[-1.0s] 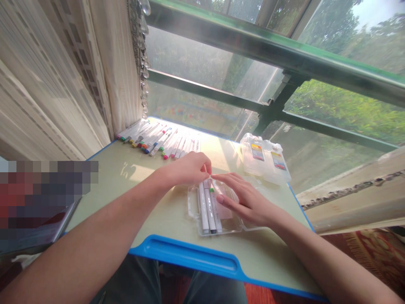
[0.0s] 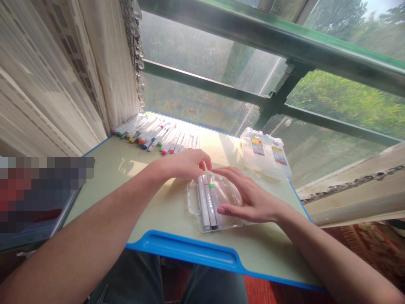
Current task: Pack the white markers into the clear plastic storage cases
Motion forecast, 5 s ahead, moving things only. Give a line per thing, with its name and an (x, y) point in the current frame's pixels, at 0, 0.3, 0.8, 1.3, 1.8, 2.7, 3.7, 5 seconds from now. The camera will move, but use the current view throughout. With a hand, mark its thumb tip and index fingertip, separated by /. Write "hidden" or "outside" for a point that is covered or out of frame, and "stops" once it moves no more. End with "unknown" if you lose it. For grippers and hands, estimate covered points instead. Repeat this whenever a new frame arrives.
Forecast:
left hand: (206, 180)/(209, 174) (207, 180)/(209, 173) (206, 176)/(209, 173) (205, 177)/(209, 172) (206, 179)/(209, 173) (202, 171)/(209, 172) (198, 159)/(201, 162) (151, 133)/(152, 131)
right hand: (220, 215)/(210, 173) (225, 239)/(207, 175) (224, 237)/(207, 175) (223, 236)/(207, 176) (222, 237)/(206, 176) (220, 236)/(205, 177) (223, 187)/(217, 166) (228, 177)/(221, 165)

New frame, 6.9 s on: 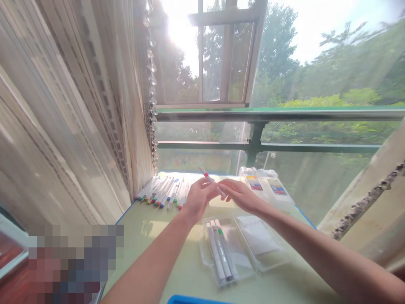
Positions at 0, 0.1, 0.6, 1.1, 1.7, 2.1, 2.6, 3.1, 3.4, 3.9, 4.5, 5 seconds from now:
white marker with red band: (213, 183) (218, 182) (233, 194) (235, 195) (231, 202) (235, 207) (236, 208) (234, 211) (237, 219) (237, 221) (235, 218) (235, 218)
left hand: (220, 183)/(217, 184) (227, 185)/(223, 187) (226, 184)/(227, 191) (219, 181)/(224, 186) (220, 191)/(218, 204) (222, 189)/(223, 194) (228, 191)/(230, 191) (227, 193)/(227, 192) (231, 197)/(229, 195) (234, 199)/(228, 196) (230, 194)/(226, 193) (229, 192)/(225, 194)
right hand: (219, 186)/(216, 191) (226, 191)/(222, 192) (247, 207)/(243, 199) (250, 204)/(247, 202) (245, 209)/(243, 209) (240, 221)/(237, 215) (239, 222)/(241, 222) (238, 229)/(239, 226) (237, 234)/(243, 235) (238, 237)/(247, 240) (237, 232)/(247, 242) (238, 234)/(247, 242)

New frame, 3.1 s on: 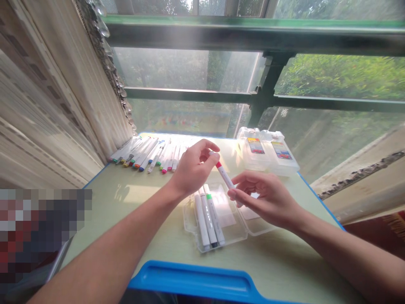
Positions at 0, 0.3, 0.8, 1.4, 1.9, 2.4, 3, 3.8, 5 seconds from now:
white marker with red band: (225, 177) (228, 186) (229, 188) (227, 185) (227, 185) (227, 186) (230, 188) (223, 183) (234, 198)
left hand: (219, 156)/(219, 154) (223, 160)/(221, 158) (227, 163)/(220, 160) (223, 157)/(217, 156) (221, 154)/(216, 157) (223, 154)/(223, 159) (230, 157)/(222, 163) (222, 151)/(222, 154) (217, 154)/(218, 161)
right hand: (228, 197)/(229, 193) (226, 202)/(233, 203) (227, 206)/(237, 208) (227, 200)/(237, 211) (227, 202)/(237, 210) (226, 206)/(238, 211) (230, 201)/(243, 212) (226, 219)/(224, 196) (235, 205)/(257, 219)

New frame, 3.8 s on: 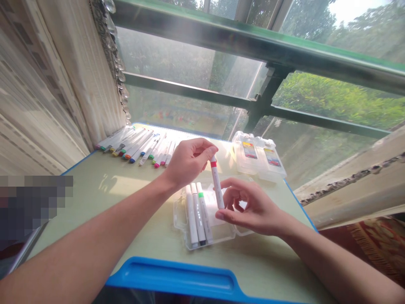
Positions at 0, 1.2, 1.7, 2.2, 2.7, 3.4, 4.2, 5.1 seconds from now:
white marker with red band: (216, 182) (226, 198) (220, 206) (213, 208) (211, 207) (209, 209) stops
left hand: (219, 150)/(219, 154) (214, 153)/(214, 160) (217, 170)/(213, 175) (212, 166)/(207, 174) (211, 168)/(206, 177) (209, 174)/(206, 175) (201, 182)/(204, 183) (200, 181)/(204, 183)
right hand: (217, 217)/(216, 196) (226, 204)/(246, 219) (220, 211)/(237, 224) (211, 209)/(223, 221) (207, 206)/(221, 218) (217, 221)/(205, 200) (216, 226)/(200, 200) (216, 226)/(204, 201)

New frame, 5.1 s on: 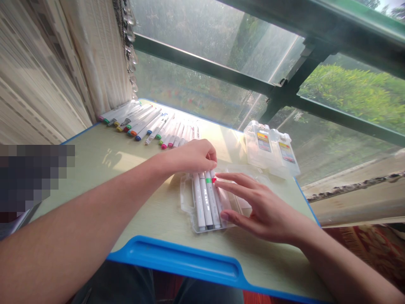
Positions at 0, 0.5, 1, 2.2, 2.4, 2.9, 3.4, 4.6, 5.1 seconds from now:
left hand: (209, 168)/(213, 170) (208, 167)/(214, 169) (211, 168)/(213, 167) (221, 152)/(215, 159) (222, 153)/(216, 159) (219, 152)/(215, 158) (218, 153)/(213, 159) (158, 128)/(163, 124) (158, 128)/(164, 122)
right hand: (224, 215)/(213, 188) (225, 217)/(213, 190) (226, 217)/(211, 190) (228, 195)/(219, 176) (228, 195)/(219, 177) (226, 197)/(216, 178) (228, 196)/(218, 178) (227, 198)/(217, 181) (228, 200)/(217, 185)

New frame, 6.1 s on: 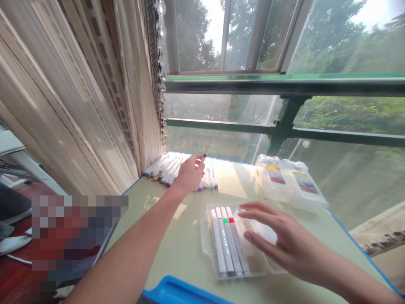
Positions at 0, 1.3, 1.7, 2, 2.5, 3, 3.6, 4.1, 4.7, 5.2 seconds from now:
white marker with dark gray band: (200, 162) (249, 194) (250, 199) (252, 199) (257, 211) (263, 218) (254, 210) (254, 208) (255, 214) (262, 205)
left hand: (203, 166)/(205, 162) (246, 181)/(241, 172) (242, 177)/(241, 174) (252, 182)/(247, 177) (237, 166)/(245, 176) (249, 185)/(248, 188) (245, 179)/(243, 179) (244, 178)/(245, 178) (248, 182)/(246, 183) (234, 167)/(236, 179)
right hand: (249, 233)/(238, 218) (253, 218)/(263, 238) (251, 220)/(263, 234) (251, 212)/(256, 220) (254, 213)/(260, 229) (253, 213)/(276, 241) (250, 218)/(258, 231) (253, 214)/(257, 229) (251, 215)/(255, 225) (260, 201)/(250, 205)

